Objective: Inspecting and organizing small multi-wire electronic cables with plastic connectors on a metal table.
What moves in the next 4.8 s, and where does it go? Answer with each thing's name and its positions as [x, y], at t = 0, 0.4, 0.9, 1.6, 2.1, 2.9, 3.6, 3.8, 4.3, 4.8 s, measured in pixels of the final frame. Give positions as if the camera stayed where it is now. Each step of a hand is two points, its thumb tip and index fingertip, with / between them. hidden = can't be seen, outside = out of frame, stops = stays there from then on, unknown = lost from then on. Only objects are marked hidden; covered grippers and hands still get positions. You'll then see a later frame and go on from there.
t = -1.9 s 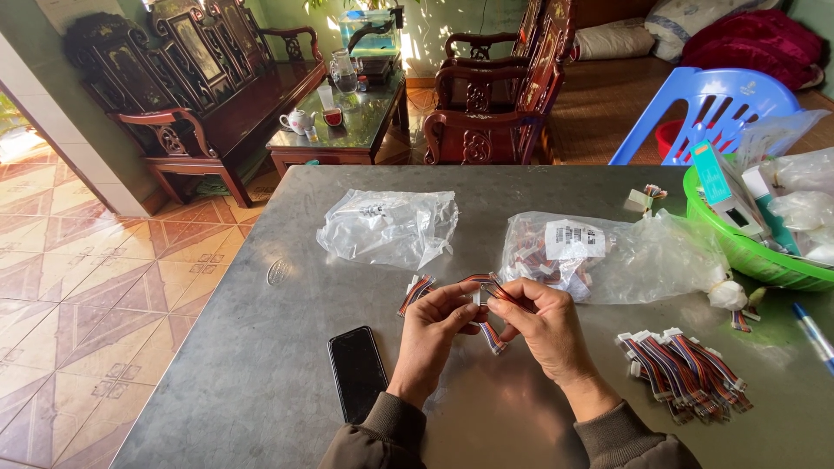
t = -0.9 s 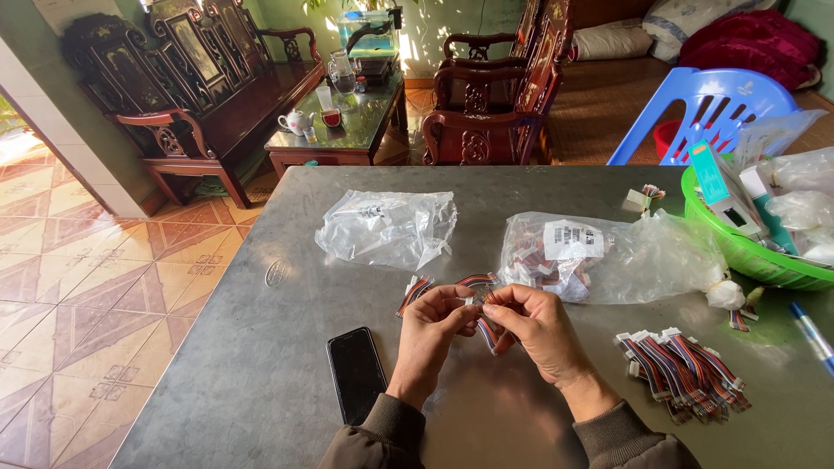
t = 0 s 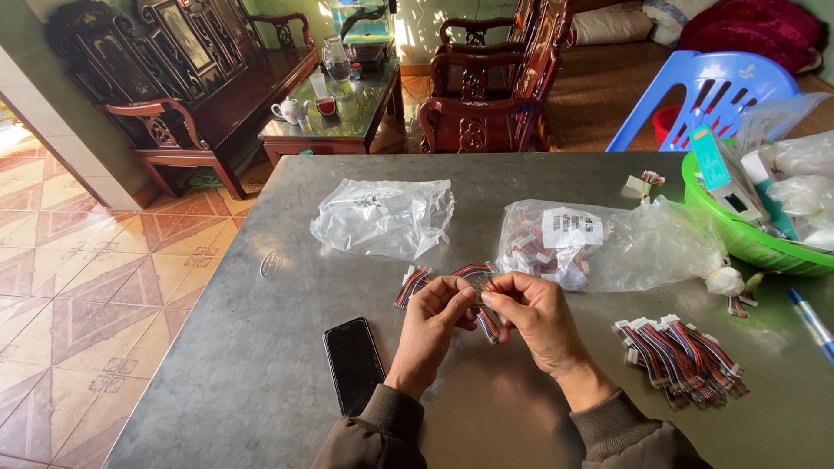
left hand: [474, 288]/[476, 294] [474, 288]/[476, 293] [475, 295]/[476, 286] [476, 300]/[477, 277] [474, 298]/[474, 274] [474, 299]/[475, 276] stops

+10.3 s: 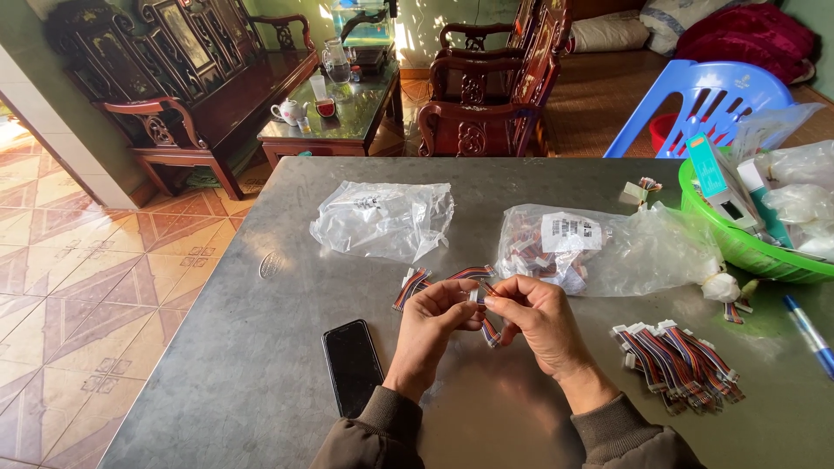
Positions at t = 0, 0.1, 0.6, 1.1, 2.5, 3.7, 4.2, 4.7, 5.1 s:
right hand: [486, 301]/[490, 304] [482, 304]/[487, 307] [502, 271]/[489, 295] [479, 300]/[482, 302] [502, 299]/[507, 309] [493, 301]/[498, 312] stops

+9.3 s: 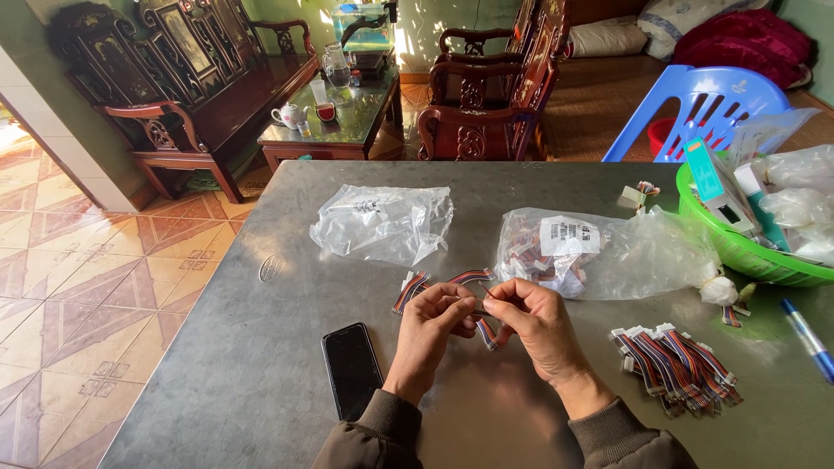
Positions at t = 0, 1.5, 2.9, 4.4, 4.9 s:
left hand: [474, 299]/[474, 305] [476, 310]/[479, 291] stops

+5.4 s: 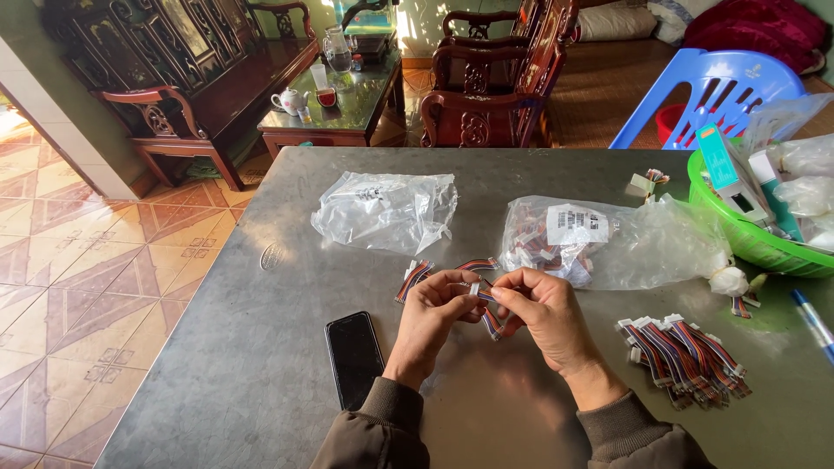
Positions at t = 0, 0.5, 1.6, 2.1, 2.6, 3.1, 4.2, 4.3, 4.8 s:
right hand: [492, 292]/[491, 294] [491, 297]/[490, 297] [489, 298]/[494, 298] [502, 291]/[506, 294] stops

